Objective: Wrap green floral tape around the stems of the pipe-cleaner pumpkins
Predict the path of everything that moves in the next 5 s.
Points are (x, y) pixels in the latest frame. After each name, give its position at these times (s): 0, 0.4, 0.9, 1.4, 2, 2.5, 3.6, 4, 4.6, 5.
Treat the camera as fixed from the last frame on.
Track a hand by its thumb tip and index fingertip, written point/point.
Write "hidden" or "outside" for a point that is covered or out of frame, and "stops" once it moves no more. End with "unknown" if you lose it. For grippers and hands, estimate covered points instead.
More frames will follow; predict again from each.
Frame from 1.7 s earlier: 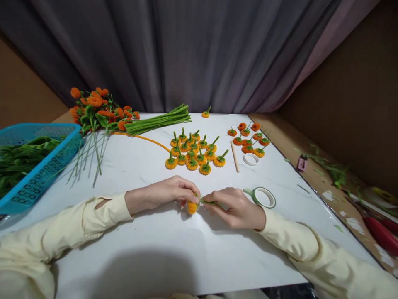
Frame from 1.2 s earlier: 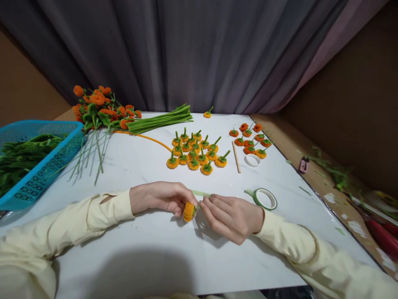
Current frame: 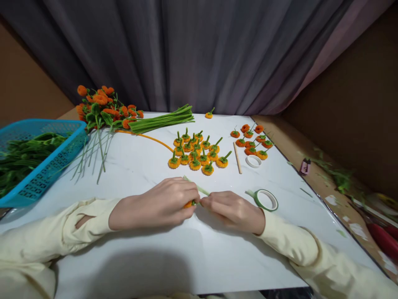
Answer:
yellow-orange pipe-cleaner pumpkin: (190, 204) (183, 215) (188, 199) (188, 202) (188, 205) hidden (189, 215) hidden hidden hidden
left hand: (193, 205)/(194, 208) (191, 215)/(193, 216) (199, 210)/(197, 205) (196, 194)/(195, 199) (197, 207)/(195, 204) (191, 197)/(185, 208) (196, 202)/(184, 211) (192, 199)/(185, 212) (196, 197)/(188, 210) (200, 199)/(189, 212)
right hand: (209, 208)/(200, 209) (204, 219)/(196, 214) (209, 208)/(199, 205) (201, 197)/(198, 199) (209, 205)/(198, 205) (206, 202)/(199, 205) (205, 207)/(199, 208) (204, 206)/(198, 207) (205, 199)/(198, 204) (207, 197)/(199, 198)

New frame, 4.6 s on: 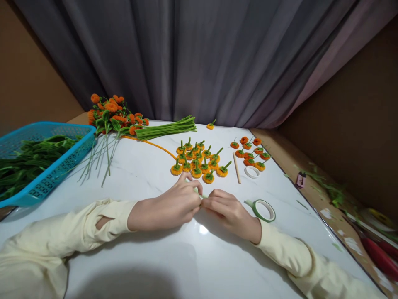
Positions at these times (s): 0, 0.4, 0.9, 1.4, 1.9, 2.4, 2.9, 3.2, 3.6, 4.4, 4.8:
yellow-orange pipe-cleaner pumpkin: hidden hidden (190, 223) (192, 216) (194, 210) (195, 216) (197, 222) (195, 229) (189, 227) (188, 225) (187, 224)
left hand: (198, 204)/(190, 215) (202, 206)/(192, 218) (206, 221)/(193, 230) (202, 210)/(192, 220) (204, 213)/(193, 221) (200, 205)/(196, 219) (208, 214)/(197, 227) (209, 227)/(204, 238) (202, 227)/(200, 235) (200, 200)/(196, 213) (199, 222)/(195, 222)
right hand: (207, 206)/(200, 210) (209, 204)/(201, 204) (211, 216)/(208, 220) (214, 210)/(204, 210) (208, 209)/(208, 212) (204, 213)/(206, 210) (208, 216)/(213, 215) (209, 223)/(217, 227) (211, 218)/(207, 226) (215, 205)/(208, 214) (209, 221)/(203, 222)

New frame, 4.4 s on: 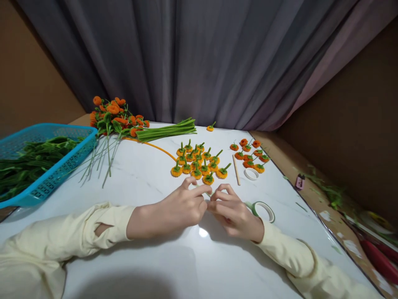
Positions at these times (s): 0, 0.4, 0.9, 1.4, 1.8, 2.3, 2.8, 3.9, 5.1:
left hand: (199, 202)/(196, 215) (199, 224)/(195, 224) (195, 207)/(193, 219) (201, 221)/(192, 223) (196, 205)/(193, 215) (202, 208)/(193, 213) (195, 204)/(193, 215) (192, 207)/(189, 218) (201, 207)/(194, 213)
right hand: (215, 207)/(208, 216) (208, 223)/(202, 224) (217, 210)/(202, 212) (212, 219)/(202, 215) (215, 206)/(202, 208) (211, 211)/(202, 209) (212, 209)/(201, 208) (209, 212)/(202, 210) (209, 211)/(202, 209)

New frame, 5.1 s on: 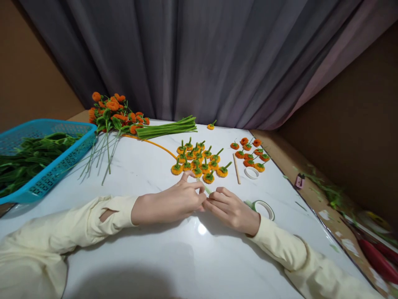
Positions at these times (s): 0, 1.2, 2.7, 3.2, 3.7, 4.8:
yellow-orange pipe-cleaner pumpkin: hidden (185, 208) (194, 203) (195, 201) (197, 202) (200, 211)
strip of green floral tape: (206, 189) (203, 186) (215, 192) (214, 187) (216, 187) (213, 191)
pink-handled snips: (300, 181) (300, 181) (313, 177) (307, 231) (268, 232) (236, 235)
left hand: (201, 205)/(194, 211) (203, 199)/(191, 209) (209, 190)/(204, 206) (209, 187)/(204, 196) (210, 188)/(206, 195) (216, 194)/(212, 203)
right hand: (209, 208)/(203, 207) (208, 201)/(208, 196) (303, 166)/(308, 178) (294, 216)/(281, 223) (253, 210)/(236, 207) (227, 211)/(213, 214)

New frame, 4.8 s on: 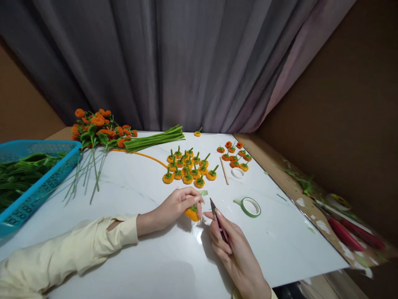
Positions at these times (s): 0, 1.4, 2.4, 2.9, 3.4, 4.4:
yellow-orange pipe-cleaner pumpkin: (192, 213) (192, 218) (191, 221) stops
strip of green floral tape: (203, 194) (202, 197) (200, 199) (200, 200) (200, 200) (180, 190)
pink-handled snips: (220, 224) (210, 224) stops
right hand: (216, 210)/(206, 215) (207, 209)/(199, 218) stops

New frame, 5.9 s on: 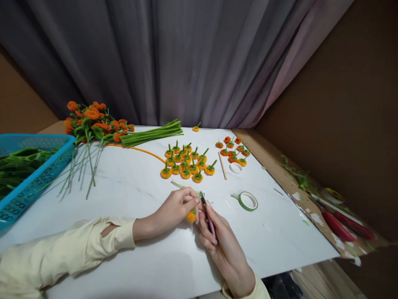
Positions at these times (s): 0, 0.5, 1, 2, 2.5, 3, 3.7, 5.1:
yellow-orange pipe-cleaner pumpkin: (191, 216) (191, 217) (190, 215) (185, 209) (181, 214) (180, 216) (182, 209) (180, 196)
strip of green floral tape: (198, 194) (198, 193) (208, 196) (208, 197) (207, 196) (196, 196) (195, 201) (188, 193)
pink-handled snips: (209, 219) (208, 218) (209, 218) (287, 185) (288, 186) (291, 187) stops
left hand: (204, 198)/(199, 205) (205, 198)/(199, 205) (203, 197)/(199, 205) (201, 194)/(197, 201) (199, 201)/(194, 210) (197, 205)/(188, 221) (194, 206)/(190, 217) (189, 197)/(189, 197)
right hand: (205, 205)/(200, 213) (205, 205)/(200, 212) (206, 202)/(200, 209) (288, 181)/(288, 185) (258, 170)/(251, 170) (199, 201)/(201, 211) (198, 201)/(198, 208) (201, 195)/(206, 202)

